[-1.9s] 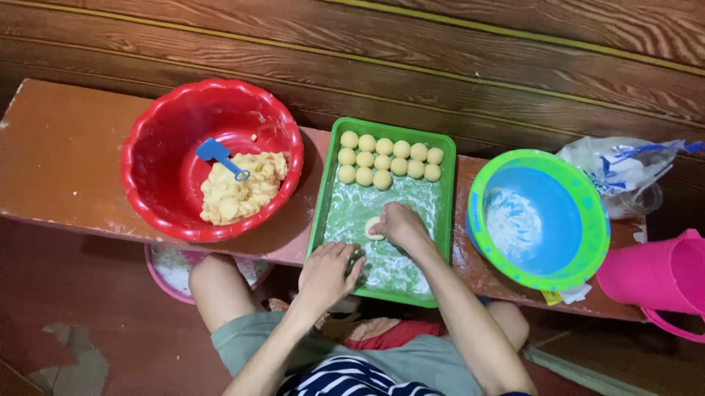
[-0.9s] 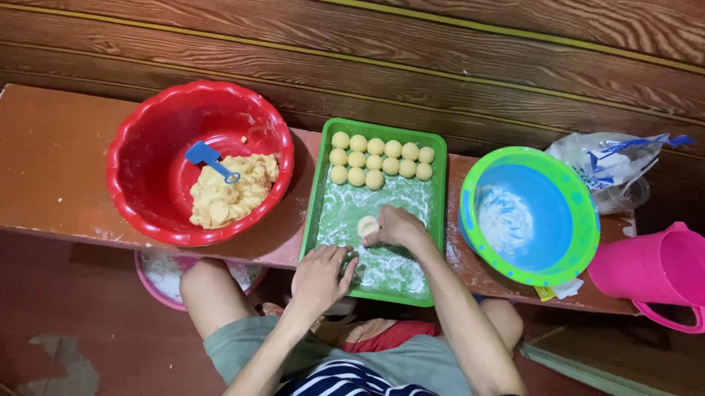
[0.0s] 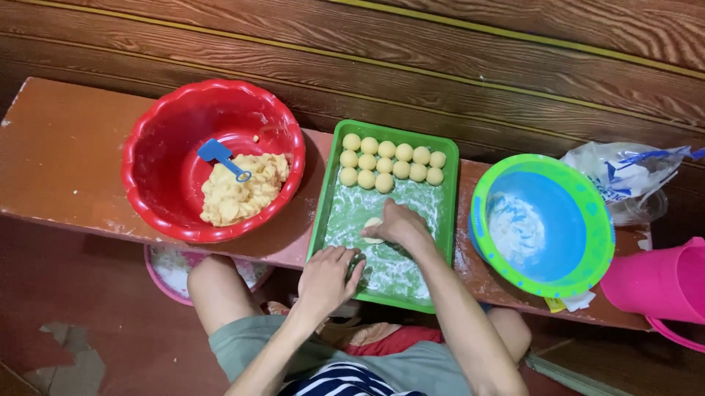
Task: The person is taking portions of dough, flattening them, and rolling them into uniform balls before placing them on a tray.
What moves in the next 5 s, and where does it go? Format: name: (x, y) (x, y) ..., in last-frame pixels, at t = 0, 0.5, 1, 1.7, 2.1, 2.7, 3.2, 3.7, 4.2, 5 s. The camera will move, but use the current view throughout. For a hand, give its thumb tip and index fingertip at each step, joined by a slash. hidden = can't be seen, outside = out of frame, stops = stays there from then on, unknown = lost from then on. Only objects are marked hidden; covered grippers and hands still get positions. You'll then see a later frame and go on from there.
left hand: (362, 265)/(358, 254) (360, 265)/(356, 256) (362, 263)/(357, 254) (362, 264)/(357, 253) (363, 264)/(359, 254) (386, 272)/(385, 229) (392, 293)/(387, 227) (400, 280)/(388, 222) (371, 259)/(373, 237) (359, 248)/(361, 242)
right hand: (363, 236)/(386, 210) (363, 233)/(375, 207) (364, 221)/(373, 222) (370, 233)/(384, 220) (370, 234)/(380, 226) (382, 241)/(392, 225) (393, 233)/(393, 225) (394, 232)/(394, 222) (391, 234)/(378, 217) (385, 245)/(367, 224)

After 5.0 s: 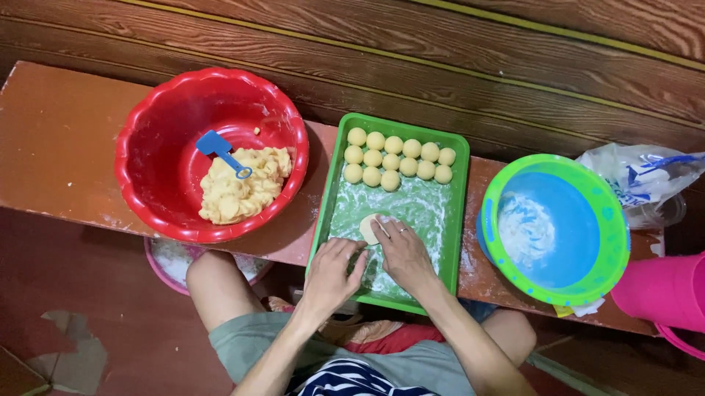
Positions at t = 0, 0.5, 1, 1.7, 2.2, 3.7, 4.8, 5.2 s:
left hand: (364, 254)/(367, 247) (365, 256)/(367, 248) (366, 257)/(365, 248) (363, 255)/(365, 248) (362, 255)/(365, 250) (361, 254)/(365, 250) (381, 296)/(388, 238) (385, 292)/(391, 236)
right hand: (391, 248)/(373, 226) (392, 258)/(374, 236) (388, 258)/(368, 240) (381, 256)/(361, 232) (386, 253)/(365, 227) (381, 255)/(361, 239) (426, 225)/(416, 210) (424, 226)/(411, 212)

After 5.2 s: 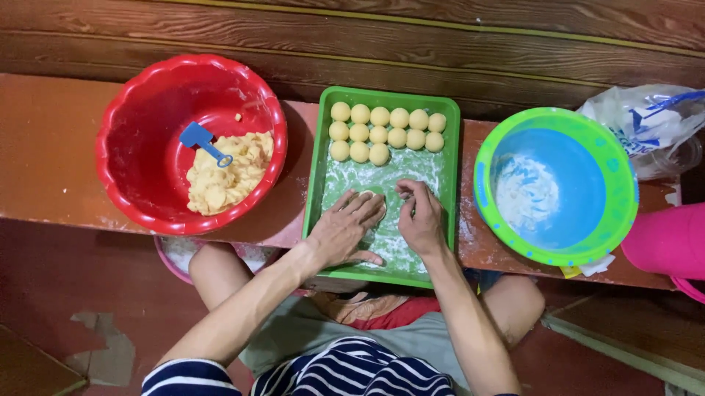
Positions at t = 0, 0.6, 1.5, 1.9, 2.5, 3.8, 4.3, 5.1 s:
flattened pale dough piece: (371, 204) (368, 202) (362, 206) (360, 204) (358, 215) (382, 197) (377, 199) (385, 201)
left hand: (380, 267)/(382, 211) (384, 261)/(383, 207) (357, 238)/(354, 230) (352, 236)/(351, 230) (351, 240)/(349, 233) (361, 240)/(354, 235) (360, 240)/(357, 232) (379, 273)/(391, 208)
right hand: (414, 197)/(398, 184) (402, 214)/(382, 206) (380, 232)/(360, 217) (375, 228)/(351, 214) (355, 219)/(364, 209) (380, 231)/(374, 202) (379, 227)/(369, 199) (427, 220)/(419, 203)

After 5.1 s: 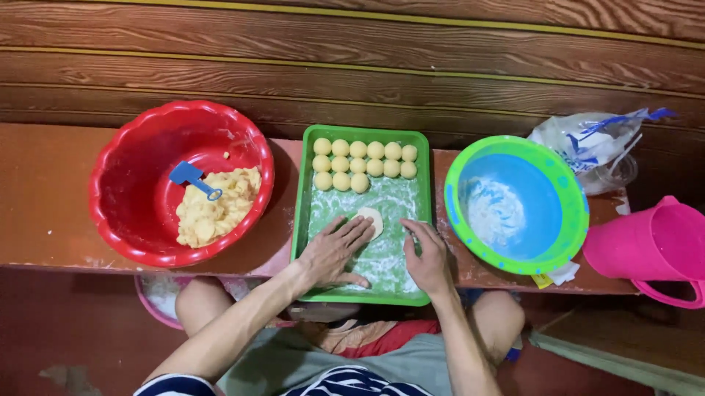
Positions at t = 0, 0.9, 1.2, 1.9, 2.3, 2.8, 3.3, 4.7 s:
left hand: (368, 291)/(375, 228) (380, 231)/(380, 228) (377, 228)/(378, 212) (356, 218)/(355, 217) (356, 220)/(355, 220) (359, 227)/(363, 231) (365, 229)/(366, 229) (357, 228)/(363, 229)
right hand: (409, 237)/(400, 221) (409, 237)/(395, 226) (406, 238)/(395, 225) (363, 222)/(365, 211) (364, 224)/(368, 206) (367, 226)/(376, 200) (363, 224)/(370, 209) (370, 225)/(385, 203)

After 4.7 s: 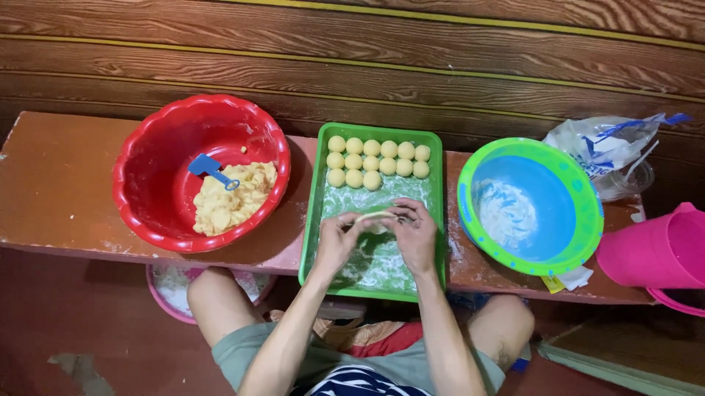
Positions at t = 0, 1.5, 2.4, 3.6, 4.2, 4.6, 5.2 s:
right hand: (381, 221)/(397, 200) (378, 224)/(391, 201) (377, 219)/(379, 212) (378, 221)/(391, 206) (377, 222)/(391, 202) (373, 222)/(385, 202) (375, 222)/(383, 204)

